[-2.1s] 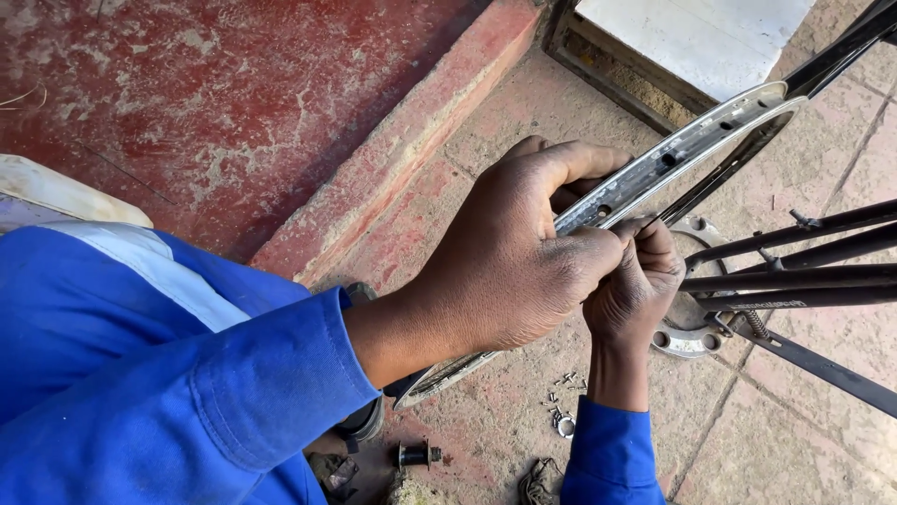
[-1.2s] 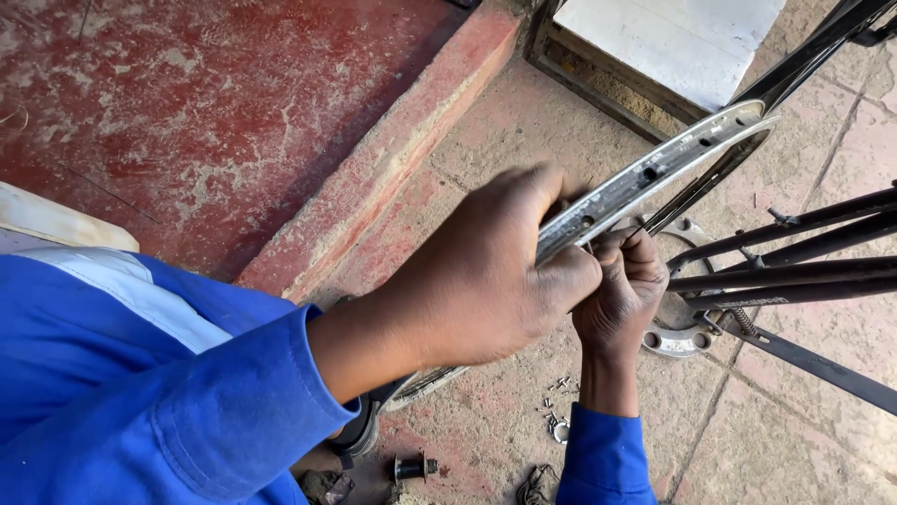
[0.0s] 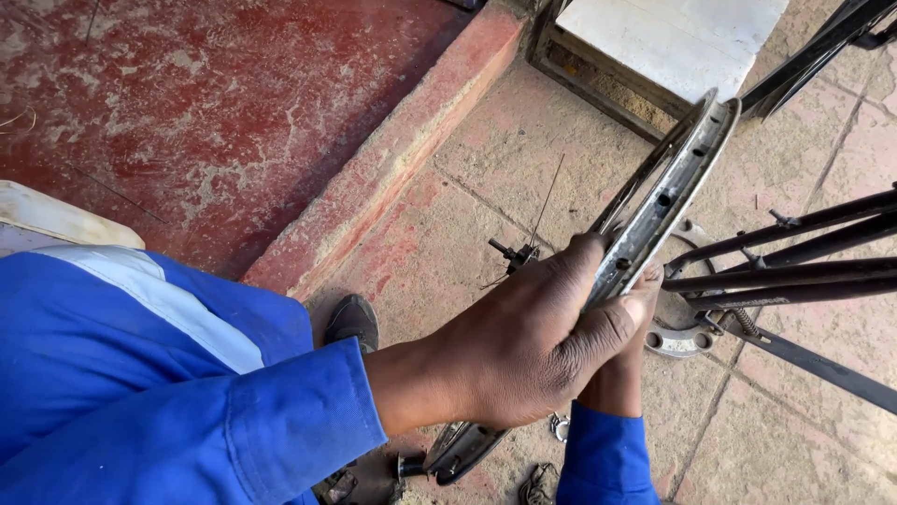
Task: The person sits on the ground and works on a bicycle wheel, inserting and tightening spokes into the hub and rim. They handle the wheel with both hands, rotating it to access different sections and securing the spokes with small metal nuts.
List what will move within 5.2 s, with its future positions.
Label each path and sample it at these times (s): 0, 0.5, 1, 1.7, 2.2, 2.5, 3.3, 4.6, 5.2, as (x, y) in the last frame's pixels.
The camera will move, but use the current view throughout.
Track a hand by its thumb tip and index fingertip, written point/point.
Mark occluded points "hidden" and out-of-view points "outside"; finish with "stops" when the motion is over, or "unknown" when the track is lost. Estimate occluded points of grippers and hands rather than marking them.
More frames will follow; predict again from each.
spoked bicycle wheel with silver rim: (589, 285) (579, 283) (580, 292) (581, 292) (589, 286) (584, 309) (525, 467) (533, 455) (534, 455)
small metal spoke nut: hidden hidden hidden hidden hidden hidden (636, 501) (600, 497) (598, 498)
left hand: (632, 300)/(623, 289) (633, 285)/(632, 277) (631, 279)/(633, 274) (631, 286)/(633, 283) (629, 285)/(627, 280) (621, 311)/(629, 302) outside outside outside
right hand: (610, 239)/(608, 251) (676, 270)/(671, 272) (585, 392)/(588, 386) (582, 389)/(588, 404) (595, 358)/(596, 367) (654, 296)/(659, 294) outside outside/(612, 504) outside

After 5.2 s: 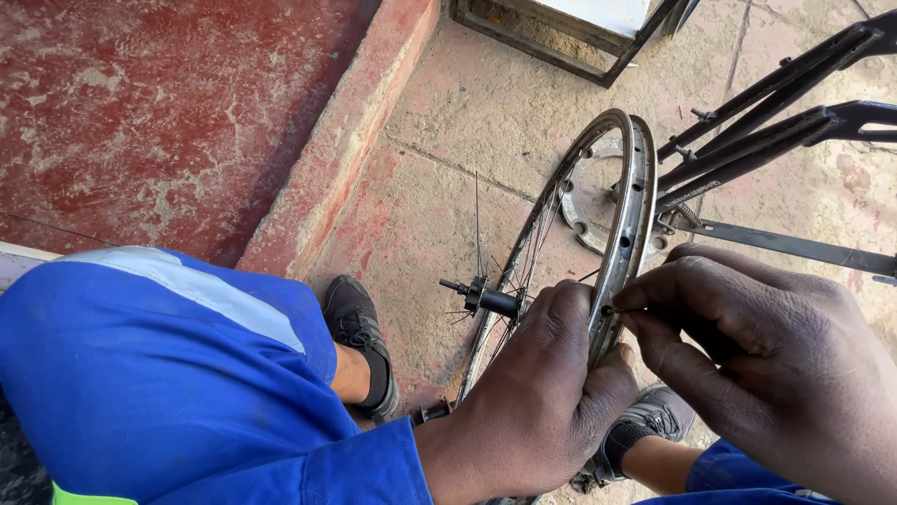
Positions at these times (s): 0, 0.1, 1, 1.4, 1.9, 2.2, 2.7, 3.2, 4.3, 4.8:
left hand: (617, 359)/(589, 341) (618, 359)/(588, 342) (614, 370)/(613, 342) (612, 368)/(605, 330) (615, 365)/(614, 328) (612, 375)/(618, 342) (614, 379)/(614, 339) (623, 373)/(611, 333) (617, 378)/(600, 334) (620, 383)/(604, 331)
right hand: (636, 316)/(622, 321) (636, 317)/(625, 324) (610, 322)/(632, 319) (619, 327)/(635, 324) (591, 310)/(637, 316) (587, 303)/(651, 316) (607, 320)/(649, 324) (629, 321)/(649, 322) (601, 328)/(656, 327) (618, 322)/(648, 331)

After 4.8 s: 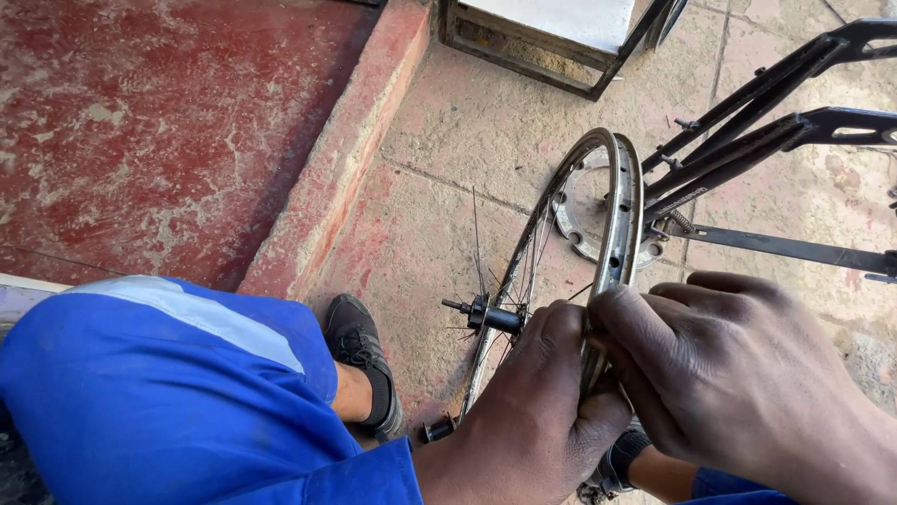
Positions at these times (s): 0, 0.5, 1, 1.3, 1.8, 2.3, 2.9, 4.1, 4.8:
spoked bicycle wheel with silver rim: (544, 323) (557, 330) (600, 317) (596, 297) (588, 297) (595, 303) (593, 306) (616, 332) (616, 335)
small metal spoke nut: hidden (600, 337) (633, 355) (571, 344) hidden hidden hidden hidden hidden
left hand: (610, 395)/(592, 344) (616, 384)/(593, 354) (642, 406)/(645, 364) (624, 366)/(565, 317) (604, 347)/(590, 297) (608, 372)/(600, 321) (603, 375)/(610, 303) (618, 354)/(634, 361) (623, 361)/(629, 374)
right hand: (605, 334)/(634, 342) (610, 326)/(634, 322) (644, 271)/(603, 274) (617, 295)/(608, 312) (590, 321)/(600, 330) (594, 323)/(571, 324) (705, 343)/(643, 362) (654, 251)/(642, 261) (652, 253)/(643, 265)

